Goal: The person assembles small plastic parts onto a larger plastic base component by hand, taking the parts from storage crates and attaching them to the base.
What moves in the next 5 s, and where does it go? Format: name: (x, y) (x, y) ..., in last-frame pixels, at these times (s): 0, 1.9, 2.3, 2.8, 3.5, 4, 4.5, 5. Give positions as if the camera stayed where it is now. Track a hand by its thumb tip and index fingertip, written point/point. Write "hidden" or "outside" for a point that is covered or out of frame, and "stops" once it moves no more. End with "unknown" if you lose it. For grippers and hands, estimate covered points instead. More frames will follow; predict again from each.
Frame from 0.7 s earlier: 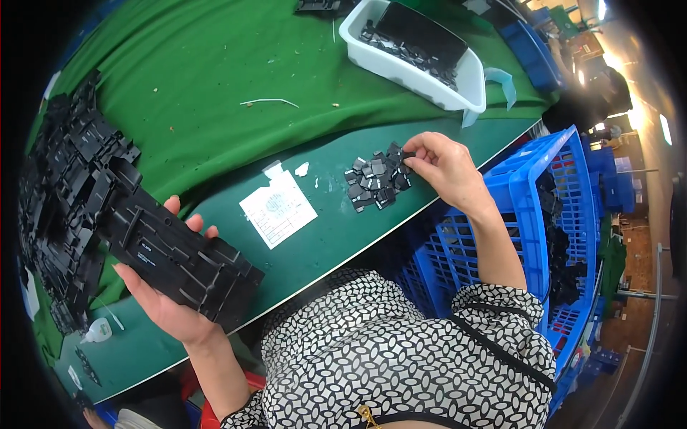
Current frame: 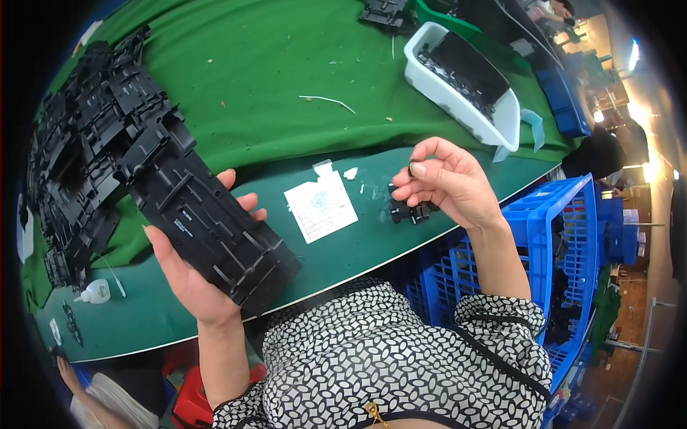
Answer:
black plastic chassis base: (204, 220) (204, 215) (211, 215) (219, 213) (221, 211) (216, 213) stops
small black plastic part: (412, 168) hidden (336, 186) (324, 237) (264, 283) stops
left hand: (144, 233)/(196, 170) (148, 224)/(210, 163) (150, 217)/(209, 163) (157, 203)/(221, 155) (161, 205)/(223, 157) unknown
right hand: (418, 166)/(408, 157) (346, 198)/(339, 192) (345, 180)/(347, 185) (334, 237)/(329, 231) (293, 286)/(267, 282) (297, 281)/(266, 284) (296, 285)/(267, 281) (291, 278)/(267, 283)

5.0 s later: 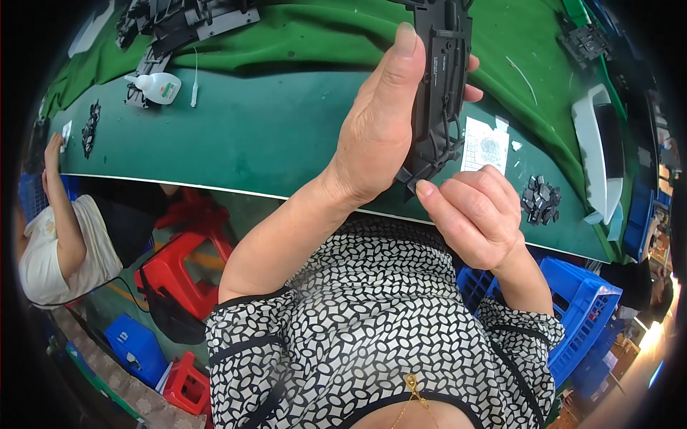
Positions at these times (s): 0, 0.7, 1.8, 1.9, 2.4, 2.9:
stacked black plastic chassis bases: (585, 45) (585, 45) (585, 45) (585, 45) (579, 37) (544, 24)
left hand: (386, 27)/(463, 50) (370, 27)/(463, 45) unknown
right hand: (433, 196)/(426, 186) (535, 205)/(545, 197) (580, 172)/(588, 168) (587, 117)/(594, 112) (560, 36)/(576, 40) (544, 44)/(544, 21)

